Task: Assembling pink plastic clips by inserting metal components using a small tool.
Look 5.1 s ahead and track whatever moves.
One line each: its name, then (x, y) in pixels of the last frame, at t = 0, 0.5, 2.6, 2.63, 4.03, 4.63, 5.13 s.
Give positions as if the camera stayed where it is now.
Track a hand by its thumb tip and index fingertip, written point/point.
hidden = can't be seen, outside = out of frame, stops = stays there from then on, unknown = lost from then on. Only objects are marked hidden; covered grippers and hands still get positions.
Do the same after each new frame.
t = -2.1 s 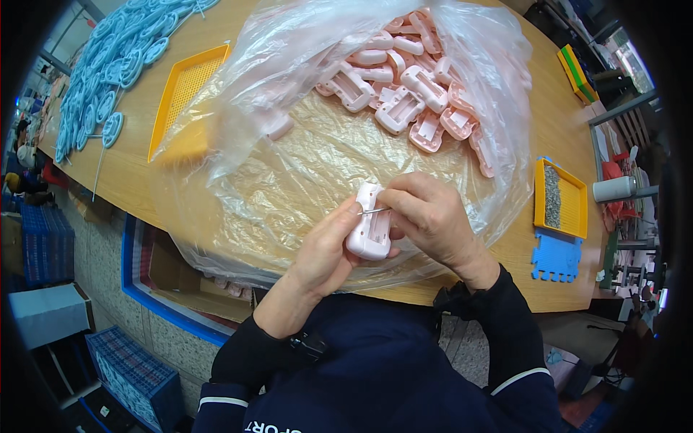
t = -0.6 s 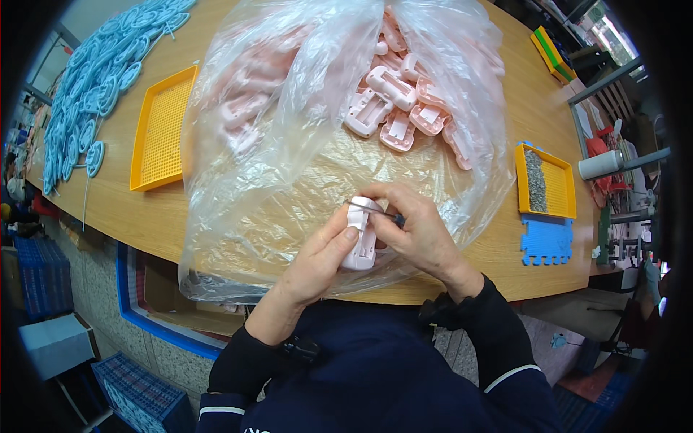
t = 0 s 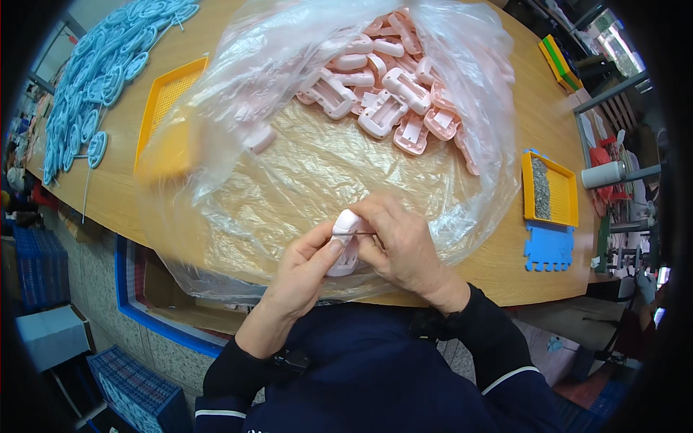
pink plastic casing: (344, 244) (291, 223) (369, 231) (368, 231) (383, 237) (384, 242) (390, 238)
small screwdriver: (363, 233) (373, 195) (416, 204) (415, 204) (409, 221) (408, 226) (403, 225)
left hand: (339, 243)/(353, 225) (275, 221)/(295, 205) (367, 220)/(364, 183) (366, 221)/(364, 184) (377, 225)/(376, 198) (380, 230)/(379, 199) (388, 231)/(388, 198)
right hand: (364, 237)/(359, 211) (372, 201)/(368, 191) (414, 219)/(415, 218) (412, 220)/(414, 218) (406, 224)/(408, 216) (406, 229)/(412, 219) (408, 229)/(411, 219)

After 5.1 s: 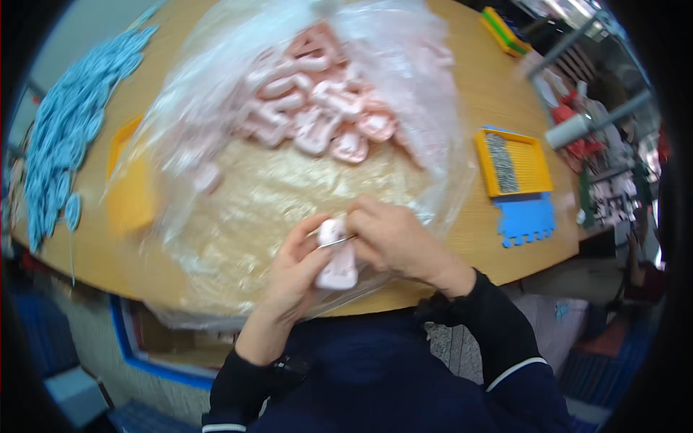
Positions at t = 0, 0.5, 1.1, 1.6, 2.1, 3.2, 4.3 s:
pink plastic casing: (337, 254) (339, 264) (346, 274) (352, 286) (376, 274) (329, 258) hidden
small screwdriver: (344, 240) (351, 243) (349, 257) (366, 268) (403, 249) (347, 237) (349, 245)
left hand: (332, 249)/(327, 217) (332, 258)/(339, 221) (342, 267)/(339, 222) (350, 281)/(355, 234) (370, 272)/(371, 220) (326, 248)/(332, 233) (231, 196)/(231, 169)
right hand: (351, 243)/(350, 232) (356, 251)/(350, 227) (361, 267)/(375, 255) (374, 274)/(385, 250) (399, 269)/(403, 239) (351, 243)/(356, 229) (340, 255)/(334, 242)

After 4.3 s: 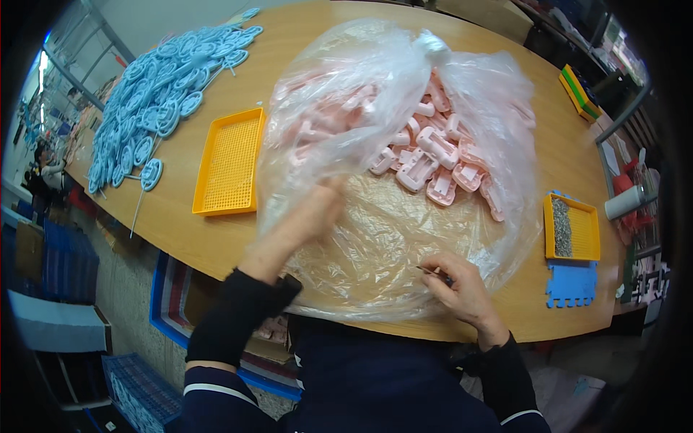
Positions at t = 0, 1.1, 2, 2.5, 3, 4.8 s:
pink plastic casing: hidden (395, 197) (383, 231) (448, 262) (457, 258) (443, 258)
small screwdriver: (436, 274) (423, 268) (461, 280) (478, 254) (498, 257) (478, 260)
left hand: (342, 202)/(346, 179) (383, 223)/(393, 202) (371, 220)/(393, 198) (437, 280)/(446, 239) (435, 268)/(442, 244) (437, 269)/(435, 251)
right hand: (426, 280)/(424, 268) (427, 279)/(428, 270) (455, 284)/(452, 273) (457, 266)/(460, 233) (475, 262)/(475, 231) (451, 273)/(449, 251)

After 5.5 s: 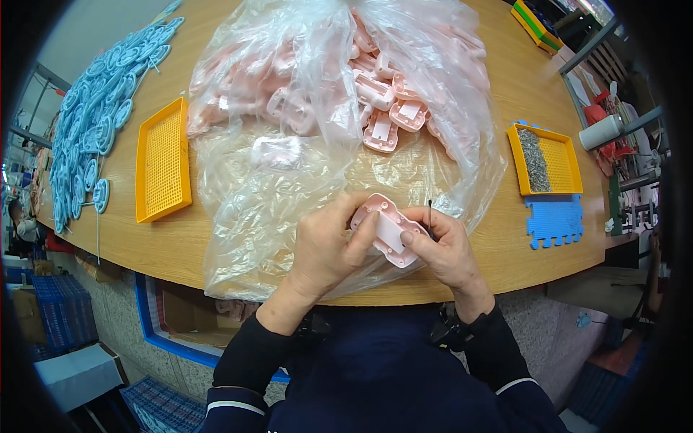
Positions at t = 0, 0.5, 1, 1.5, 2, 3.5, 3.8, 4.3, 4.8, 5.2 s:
pink plastic casing: (389, 229) (389, 229) (388, 232) (381, 216) (406, 190) (364, 217) (370, 224) (374, 228) (373, 231) (369, 227)
small screwdriver: (430, 216) (429, 220) (427, 221) (420, 211) (441, 186) (396, 202) (391, 230) (401, 212) (390, 230) (402, 210)
left hand: (375, 217)/(369, 198) (375, 225)/(370, 200) (369, 223)/(367, 204) (364, 198)/(364, 187) (396, 163)/(391, 162) (346, 190)/(373, 190) (359, 200)/(383, 204) (363, 208)/(387, 209) (361, 209)/(383, 209) (355, 206)/(382, 206)
right hand: (405, 233)/(395, 220) (403, 232)/(393, 218) (401, 234)/(392, 222) (394, 223)/(387, 200) (420, 196)/(412, 177) (386, 205)/(381, 192) (393, 218)/(379, 201) (389, 217)/(384, 201) (388, 216)/(380, 203) (390, 212)/(381, 197)

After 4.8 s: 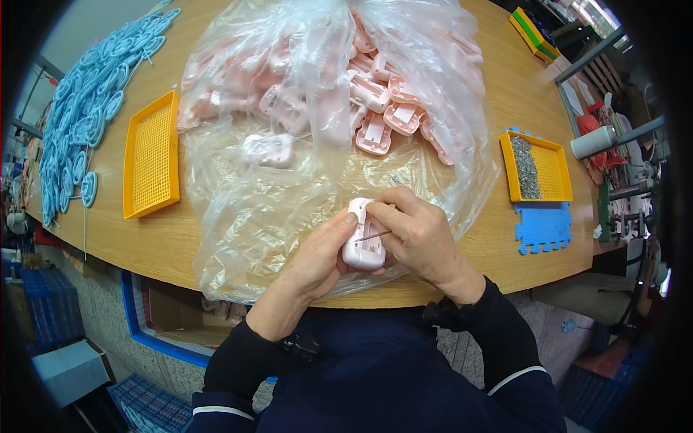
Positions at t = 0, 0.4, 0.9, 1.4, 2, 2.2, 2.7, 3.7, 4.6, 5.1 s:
pink plastic casing: (364, 234) (360, 229) (361, 234) (359, 235) (360, 238) (358, 237) (356, 243) (350, 239) (339, 231) (357, 229)
small screwdriver: (381, 234) (394, 214) (376, 218) (385, 213) (370, 215) (368, 216) (362, 220) (358, 234) (393, 175) (404, 202)
left hand: (353, 211)/(375, 212) (347, 208)/(374, 209) (348, 212)/(374, 213) (348, 215)/(373, 212) (351, 217)/(374, 214) (350, 219)/(372, 213) (351, 223)/(372, 220) (341, 229)/(353, 213) (324, 218)/(345, 209) (343, 215)/(365, 210)
right hand: (380, 220)/(372, 206) (382, 216)/(373, 200) (379, 217)/(377, 209) (380, 217)/(380, 207) (380, 218)/(380, 210) (376, 218)/(377, 210) (374, 224)/(373, 213) (363, 230)/(352, 201) (401, 180)/(404, 175) (377, 213)/(375, 211)

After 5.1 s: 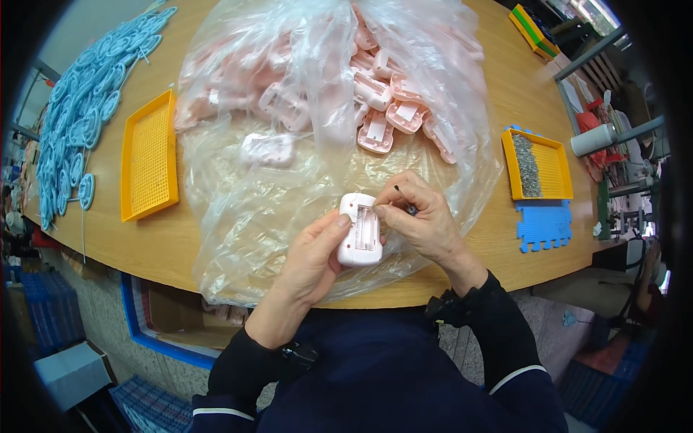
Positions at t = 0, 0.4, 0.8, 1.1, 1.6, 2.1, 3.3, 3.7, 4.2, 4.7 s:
pink plastic casing: (360, 229) (359, 231) (355, 232) (353, 233) (349, 235) (346, 235) (347, 236) (216, 277) hidden hidden
small screwdriver: (407, 202) (403, 211) (390, 214) (374, 214) (370, 218) (364, 217) hidden hidden hidden hidden
clear plastic bag of pink casings: (334, 142) (334, 142) (334, 142) (334, 142) (334, 142) (334, 142) (334, 142) (334, 142) (320, 122) (309, 116)
left hand: (346, 216)/(367, 210) (345, 219)/(366, 212) (343, 221)/(361, 210) (342, 222)/(359, 211) (334, 220)/(356, 215) (332, 220)/(354, 216) (343, 240)/(357, 220) (206, 290)/(220, 263) (283, 299)/(289, 272) (187, 141)/(181, 139)
right hand: (380, 213)/(378, 211) (377, 213)/(377, 209) (375, 214)/(375, 208) (374, 214)/(376, 209) (373, 217)/(377, 212) (371, 218)/(373, 211) (360, 230)/(344, 205) (364, 192)/(354, 158) (327, 147)/(326, 139) (287, 159)/(282, 136)

